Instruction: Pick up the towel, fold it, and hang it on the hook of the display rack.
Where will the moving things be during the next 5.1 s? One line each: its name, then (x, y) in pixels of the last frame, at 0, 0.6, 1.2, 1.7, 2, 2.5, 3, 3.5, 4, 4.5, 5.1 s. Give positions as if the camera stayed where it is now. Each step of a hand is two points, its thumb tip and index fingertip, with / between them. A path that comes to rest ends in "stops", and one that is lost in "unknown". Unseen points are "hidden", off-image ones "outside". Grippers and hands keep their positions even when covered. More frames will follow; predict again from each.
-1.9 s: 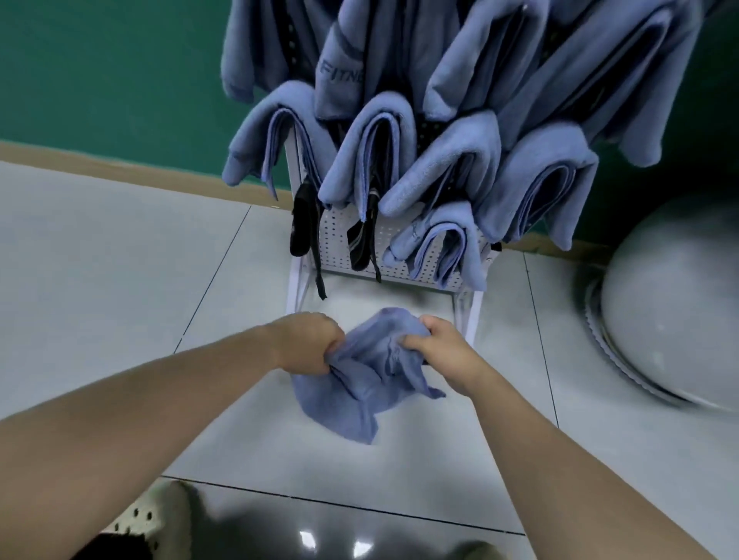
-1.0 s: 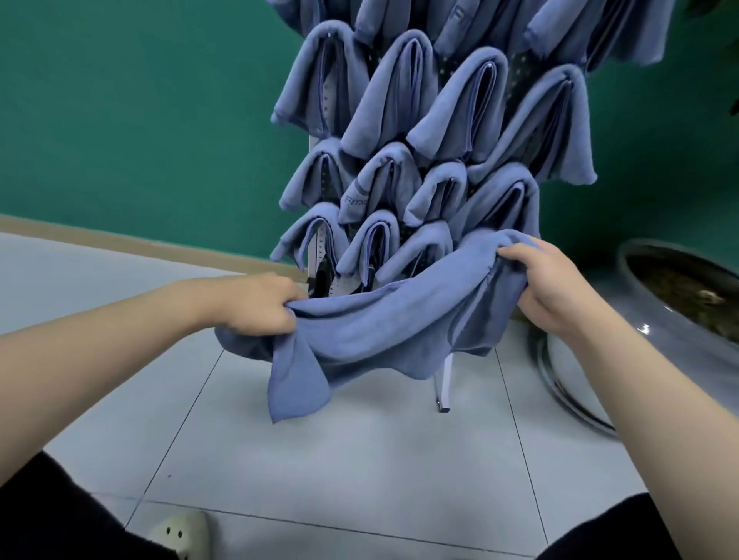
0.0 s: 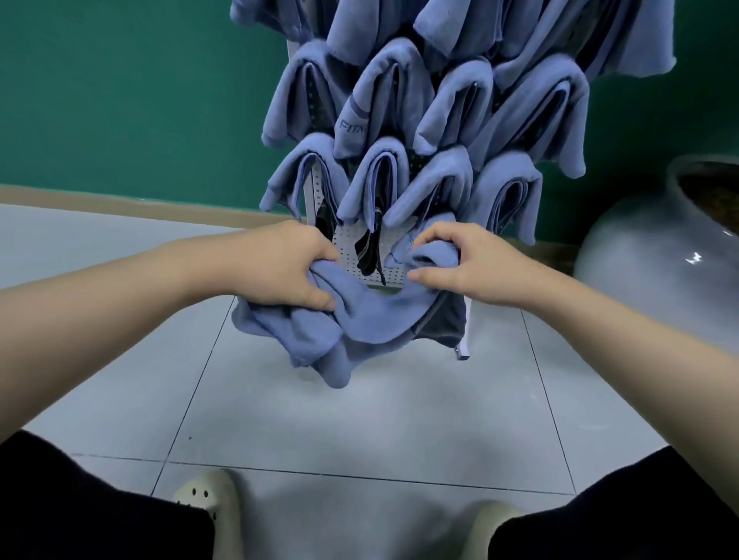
blue Yoga Fitness towel: (360, 318) (346, 300) (390, 288) (424, 238) (423, 235) (410, 251) (353, 268) (354, 269) (348, 259) (326, 261) (341, 231)
left hand: (333, 303)/(305, 285) (344, 266)/(340, 247) (342, 266)/(318, 278) (380, 242)/(384, 278) (390, 242)/(372, 245) (383, 250)/(391, 237) (281, 142)/(277, 169) (274, 180)/(282, 172) (256, 162)/(263, 179) (243, 159)/(250, 176) (231, 145)/(230, 174)
right hand: (405, 274)/(413, 256) (353, 297)/(345, 294) (399, 212)/(390, 219) (446, 164)/(441, 170) (445, 160)/(440, 169) (421, 170)/(431, 179) (454, 171)/(450, 194) (440, 219)/(432, 230) (446, 216)/(446, 227) (447, 221)/(454, 222) (490, 162)/(485, 148)

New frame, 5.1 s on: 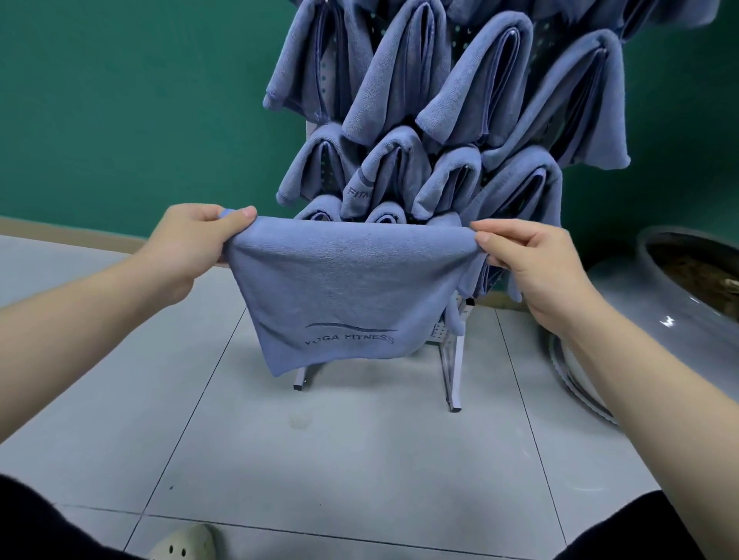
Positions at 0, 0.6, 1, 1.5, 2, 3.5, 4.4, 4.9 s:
blue Yoga Fitness towel: (346, 286) (376, 265) (368, 274) (353, 325) (366, 356) (386, 310) (383, 322) (366, 305)
left hand: (254, 208)/(250, 233) (261, 188)/(271, 186) (255, 190)/(232, 188) (271, 262)/(262, 268) (359, 276)/(359, 287) (355, 276)/(317, 277) (376, 294)/(377, 263) (360, 253)/(361, 239)
right hand: (479, 234)/(474, 223) (529, 210)/(529, 192) (505, 233)/(510, 202) (458, 301)/(466, 303) (390, 288)/(390, 298) (442, 235)/(438, 261) (414, 230)/(407, 264) (405, 237)/(412, 280)

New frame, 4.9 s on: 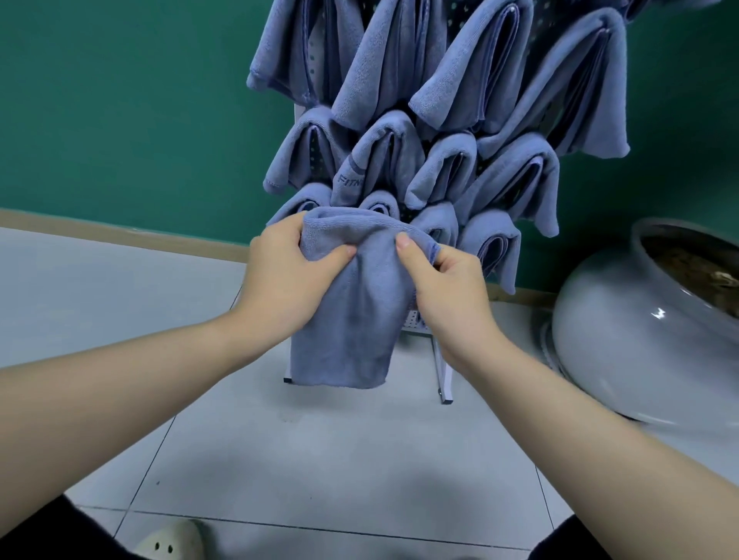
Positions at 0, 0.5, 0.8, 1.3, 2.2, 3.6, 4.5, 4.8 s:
blue Yoga Fitness towel: (356, 298) (371, 274) (383, 274) (365, 314) (409, 227) (390, 295) (385, 361) (437, 341)
left hand: (349, 244)/(350, 229) (357, 249)/(349, 251) (362, 272)/(389, 249) (370, 248)/(340, 231) (379, 333)/(381, 318) (388, 289)/(384, 290) (415, 315)/(415, 313) (444, 373)/(434, 310)
right hand: (396, 227)/(404, 273) (391, 231)/(413, 276) (402, 222)/(410, 268) (349, 234)/(380, 270) (465, 129)/(435, 125) (466, 222)/(462, 224) (440, 343)/(422, 272) (470, 330)/(445, 300)

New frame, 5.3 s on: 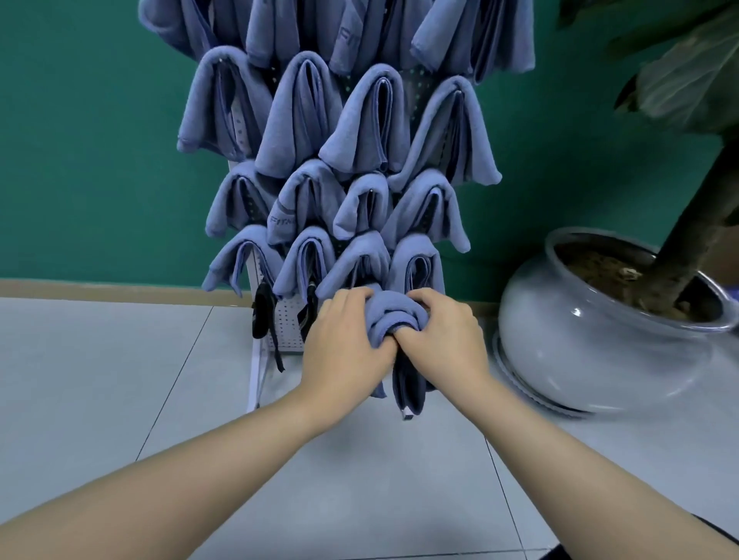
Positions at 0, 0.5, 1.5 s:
blue Yoga Fitness towel: (396, 329) (429, 304) (415, 297)
left hand: (387, 332)/(384, 311) (398, 306)/(410, 300) (394, 304)/(399, 307)
right hand: (403, 323)/(403, 316) (451, 310)/(434, 292) (430, 303)/(426, 303)

